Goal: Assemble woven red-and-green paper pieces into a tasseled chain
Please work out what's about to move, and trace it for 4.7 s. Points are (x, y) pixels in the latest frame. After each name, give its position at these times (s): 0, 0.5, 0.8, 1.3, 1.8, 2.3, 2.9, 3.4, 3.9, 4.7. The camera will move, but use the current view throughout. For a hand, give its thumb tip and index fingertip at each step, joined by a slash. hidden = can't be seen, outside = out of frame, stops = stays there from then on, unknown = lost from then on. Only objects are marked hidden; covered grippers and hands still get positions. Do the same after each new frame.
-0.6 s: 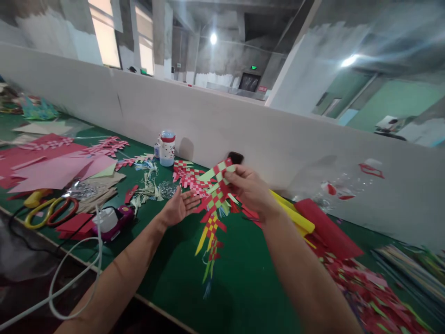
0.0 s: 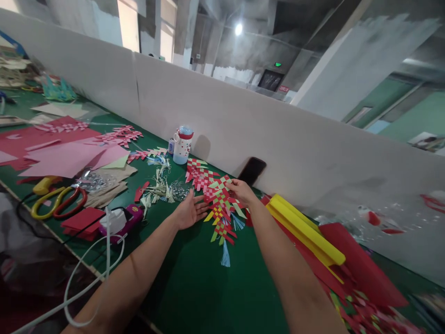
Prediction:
red, green and yellow woven chain with blue tassel: (222, 213) (222, 217) (222, 217) (222, 217) (222, 217) (226, 221) (229, 225) (225, 238) (223, 232) (239, 218)
left hand: (192, 189)/(206, 196) (194, 190)/(205, 196) (194, 190)/(205, 197) (204, 203)/(210, 203) (210, 207)/(213, 207) (216, 210)/(218, 210) (227, 224)/(225, 224) (221, 254)/(223, 243) (219, 242)/(220, 233) (211, 219)/(211, 213)
right hand: (224, 182)/(222, 183) (243, 187)/(242, 186) (282, 216)/(276, 214) (275, 268)/(267, 265) (283, 300)/(272, 293) (234, 277)/(231, 254) (241, 289)/(238, 266) (266, 313)/(260, 287) (236, 220)/(235, 216) (256, 204)/(262, 200)

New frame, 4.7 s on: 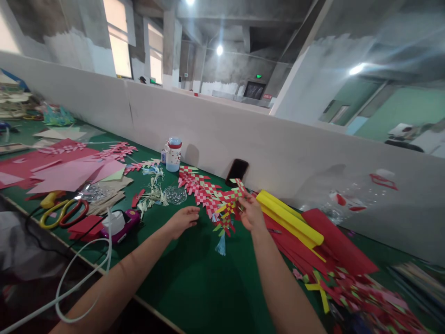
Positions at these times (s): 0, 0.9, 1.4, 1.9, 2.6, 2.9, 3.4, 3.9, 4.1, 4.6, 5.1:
red, green and yellow woven chain with blue tassel: (225, 212) (258, 224) (266, 231) (282, 240) (229, 260) (228, 256) stops
pink and red woven chain with blue tassel: (200, 192) (206, 196) (208, 197) (206, 210) (191, 256) stops
left hand: (200, 215)/(201, 210) (201, 189)/(201, 191) (204, 190)/(203, 190) (196, 199)/(196, 196) (184, 253)/(191, 238) (184, 241)/(187, 231) (193, 248)/(200, 231) (200, 238)/(205, 222) (206, 232)/(209, 218) (202, 226)/(205, 213) (199, 211)/(205, 207)
right hand: (237, 197)/(243, 193) (272, 211)/(277, 203) (281, 219)/(284, 209) (299, 223)/(301, 211) (231, 233)/(233, 226) (231, 235)/(233, 228) (233, 294)/(228, 268) (228, 270)/(227, 249) (222, 267)/(220, 248) (218, 208)/(217, 199) (206, 192)/(208, 188)

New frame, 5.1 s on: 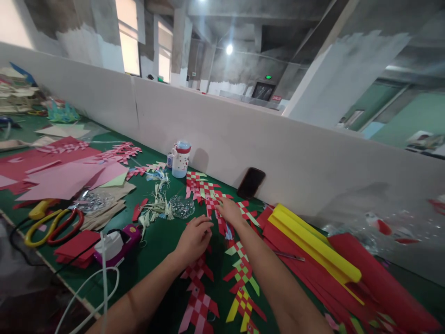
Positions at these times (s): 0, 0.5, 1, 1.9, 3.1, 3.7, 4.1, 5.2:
red and green woven chain without tassel: (222, 199) (222, 197) (211, 191) (194, 197) (202, 201) (228, 171) (282, 163) (316, 188)
pink, red and pale green woven chain with blue tassel: (211, 198) (211, 198) (211, 198) (213, 220) (207, 218) (212, 213) (214, 210) (218, 214)
left hand: (209, 232)/(216, 227) (205, 225)/(208, 222) (207, 222)/(206, 219) (198, 211)/(198, 217) (206, 221)/(203, 219) (201, 214)/(204, 215) (205, 200)/(205, 203) (203, 192)/(205, 192)
right hand: (215, 205)/(217, 200) (205, 207)/(208, 201) (222, 190)/(219, 187) (200, 194)/(199, 190) (184, 177)/(183, 178) (234, 142)/(238, 142) (333, 121)/(345, 117) (395, 140)/(414, 135)

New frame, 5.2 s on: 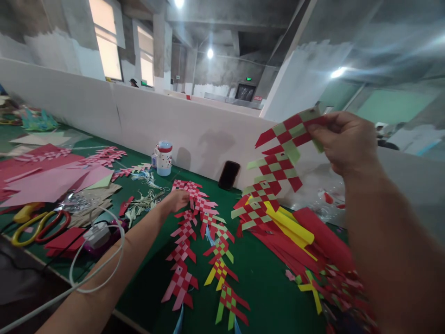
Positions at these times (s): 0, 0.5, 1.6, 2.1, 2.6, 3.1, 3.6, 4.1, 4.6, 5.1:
red, green and yellow woven chain with blue tassel: (220, 269) (220, 269) (220, 269) (220, 269) (220, 269) (220, 269) (220, 269) (220, 269) (220, 269) (225, 287)
pink and red woven chain with blue tassel: (182, 257) (182, 257) (182, 257) (182, 257) (182, 257) (182, 257) (182, 257) (182, 257) (182, 257) (175, 263)
red and green woven chain without tassel: (275, 170) (277, 159) (258, 160) (267, 175) (261, 163) (202, 171) (189, 170) (191, 182) stops
left hand: (185, 184)/(187, 184) (176, 204)/(173, 199) (191, 227)/(191, 219) (225, 326)/(238, 296) (201, 252)/(210, 237) (173, 211)/(182, 209) (177, 215)/(185, 212) (176, 220)/(182, 211) (180, 235)/(186, 220) (179, 227)/(181, 213)
right hand: (303, 125)/(312, 122) (312, 102)/(324, 101) (287, 110)/(292, 115) (293, 132)/(298, 131) (283, 114)/(286, 113) (195, 143)/(196, 143) (186, 150)/(183, 146) (215, 200)/(213, 194) (221, 263)/(220, 247) (228, 247)/(229, 236)

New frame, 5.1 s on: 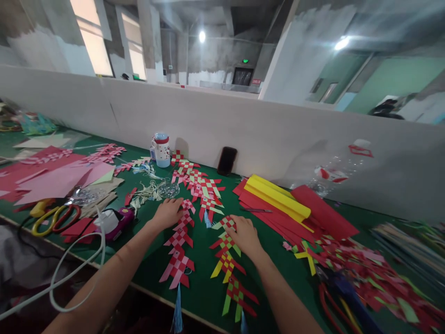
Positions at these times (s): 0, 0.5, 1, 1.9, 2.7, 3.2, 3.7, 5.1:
red, green and yellow woven chain with blue tassel: (227, 260) (227, 262) (213, 213) stops
pink and red woven chain with blue tassel: (180, 243) (180, 242) (182, 242) (187, 215) (194, 194) stops
left hand: (182, 212)/(183, 200) (182, 211)/(180, 204) (182, 206)/(178, 203) (192, 183)/(189, 177) (195, 235)/(198, 224) (192, 245)/(191, 242) (201, 262)/(202, 258) (198, 210)/(205, 202)
right hand: (228, 227)/(229, 217) (229, 221)/(229, 222) (216, 179)/(217, 177) (264, 250)/(260, 242) (276, 218)/(269, 211) (358, 274)/(345, 262) (284, 248)/(275, 242) (221, 160)/(227, 159)

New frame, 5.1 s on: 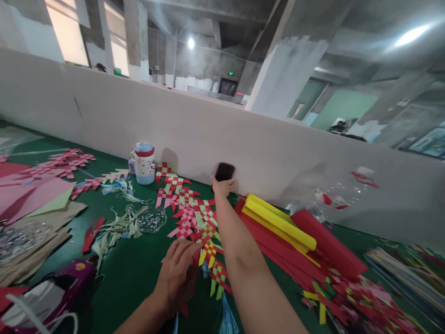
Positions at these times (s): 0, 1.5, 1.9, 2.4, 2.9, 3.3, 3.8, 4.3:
left hand: (193, 259)/(203, 247) (196, 262)/(208, 263) (195, 262)/(207, 264) stops
right hand: (215, 177)/(222, 175) (226, 202)/(224, 192) (229, 192)/(226, 184) (227, 199)/(227, 188) (224, 196)/(223, 185) (224, 201)/(221, 193) (222, 194)/(220, 184) (221, 197)/(219, 189)

